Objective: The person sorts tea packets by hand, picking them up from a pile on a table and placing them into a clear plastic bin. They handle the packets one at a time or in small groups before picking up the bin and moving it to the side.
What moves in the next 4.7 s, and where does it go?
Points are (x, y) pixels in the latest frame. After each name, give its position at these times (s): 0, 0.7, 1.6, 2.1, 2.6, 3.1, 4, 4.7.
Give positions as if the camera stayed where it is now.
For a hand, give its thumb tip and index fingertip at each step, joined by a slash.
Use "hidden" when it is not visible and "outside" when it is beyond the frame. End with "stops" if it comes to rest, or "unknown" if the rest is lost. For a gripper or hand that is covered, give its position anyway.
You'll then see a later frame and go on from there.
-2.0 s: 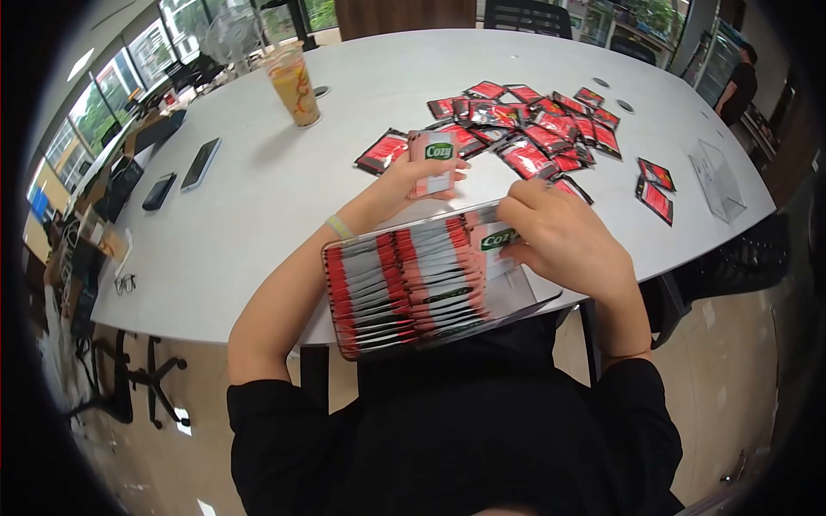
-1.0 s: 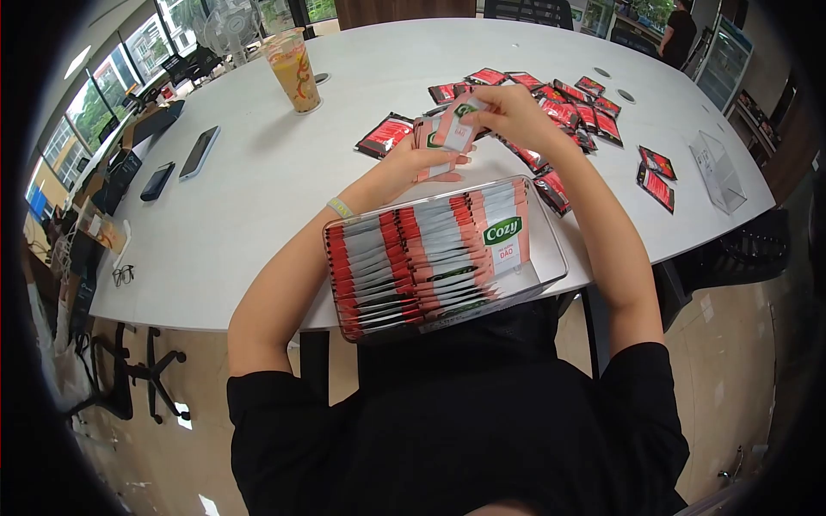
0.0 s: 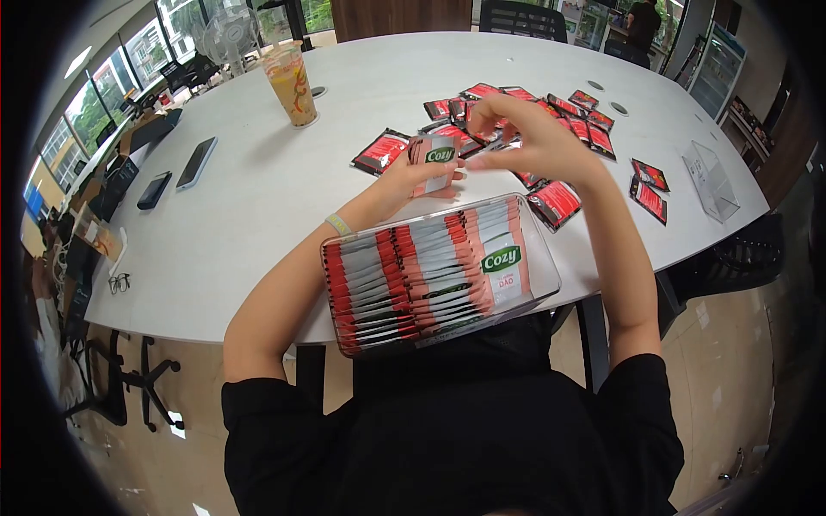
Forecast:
pink Cozy tea packet: hidden (519, 131) (504, 282) (504, 282) hidden hidden hidden hidden
pink Cozy tea packet: hidden hidden hidden (544, 205) (497, 284) (499, 286) hidden hidden
pink Cozy tea packet: hidden hidden hidden hidden hidden (456, 157) (509, 282) (504, 285)
right hand: (477, 183)/(475, 134) (535, 128)/(531, 124) (448, 164)/(449, 137) (561, 190)/(563, 171) (510, 262)/(518, 222) (464, 149)/(465, 139) (513, 274)/(494, 230) (557, 231)/(560, 214)

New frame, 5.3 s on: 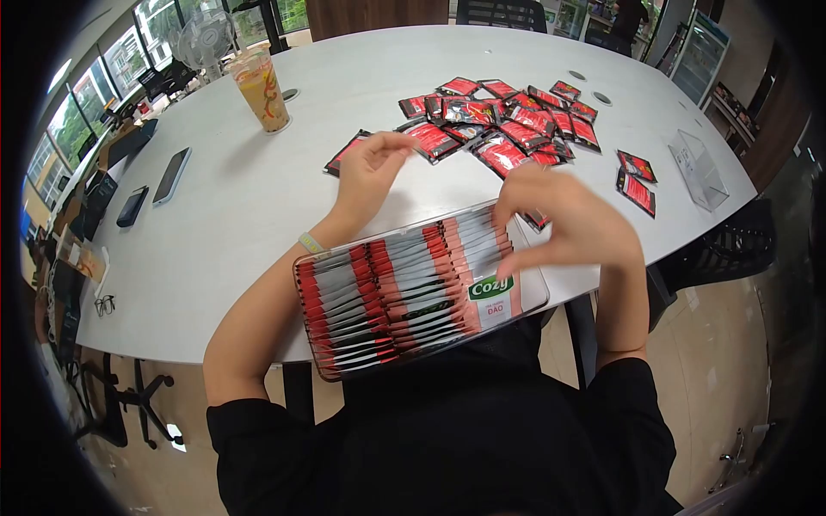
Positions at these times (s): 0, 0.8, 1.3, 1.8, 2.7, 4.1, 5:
clear plastic bin: (419, 289) (419, 289) (419, 289) (432, 274) (434, 266) stops
left hand: (407, 153)/(414, 143) (408, 175)/(401, 154) (404, 401)/(401, 239) (382, 349)/(398, 208) (288, 185)/(258, 159) (275, 189)/(253, 187) unknown
right hand: (508, 276)/(513, 230) (522, 132)/(539, 124) (557, 129)/(576, 131) (539, 116)/(554, 127) (531, 106)/(521, 98) (530, 217)/(528, 204) (597, 131)/(599, 125)

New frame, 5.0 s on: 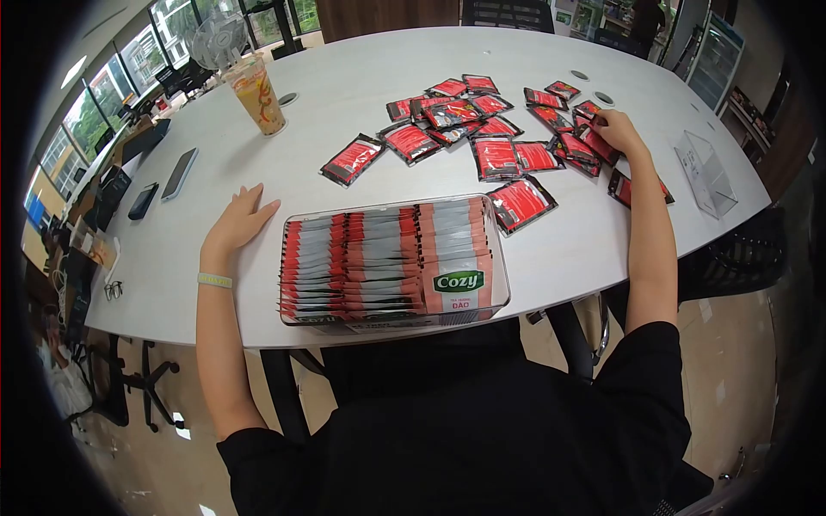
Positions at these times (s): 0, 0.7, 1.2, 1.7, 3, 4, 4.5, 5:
pink Cozy tea packet: (460, 290) (460, 290) (460, 290) (460, 290) (460, 290) (463, 254) (459, 249) (448, 251)
red and black tea packet: (352, 159) (356, 158) (389, 154) (398, 152) (391, 158) stops
red and black tea packet: (596, 139) (589, 126) (581, 96) hidden hidden hidden hidden hidden
right hand: (593, 131)/(596, 125) (582, 142)/(583, 114) (580, 113)/(580, 78) (468, 112)/(473, 75) (516, 238)/(512, 221) (429, 331)/(479, 286) (418, 328)/(460, 284) (418, 303)/(460, 277)

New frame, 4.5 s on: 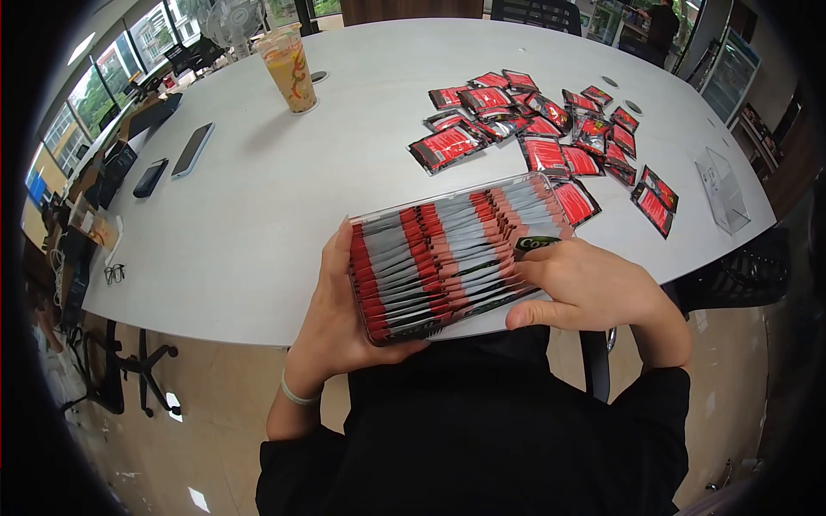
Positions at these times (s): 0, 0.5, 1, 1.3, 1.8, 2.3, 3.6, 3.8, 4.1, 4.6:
clear plastic bin: (460, 258) (458, 258) (457, 257) (438, 252) (434, 251) (431, 250) (236, 240) (226, 240) (228, 242) (222, 252)
pink Cozy tea packet: (536, 250) (527, 252) (518, 254) (512, 255) (508, 248) (504, 250) hidden hidden hidden hidden
left hand: (422, 348)/(352, 219) (421, 348)/(355, 222) (420, 349)/(351, 220) (396, 343)/(307, 212) unknown
right hand: (505, 330)/(527, 284) (513, 306)/(529, 278) (535, 309)/(527, 253) (603, 266)/(576, 226) (486, 323)/(543, 281) (491, 332)/(525, 273) unknown

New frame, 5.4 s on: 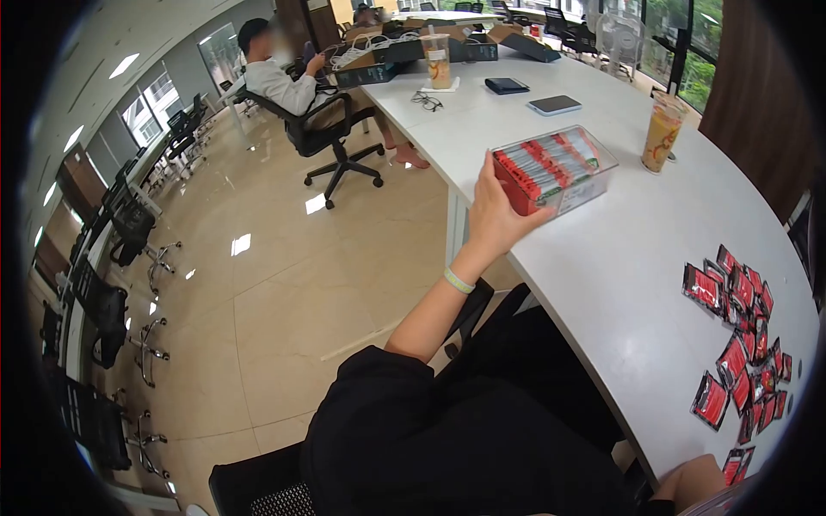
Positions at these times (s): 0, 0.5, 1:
left hand: (550, 214)/(484, 155) (544, 208)/(477, 152) (535, 199)/(472, 146)

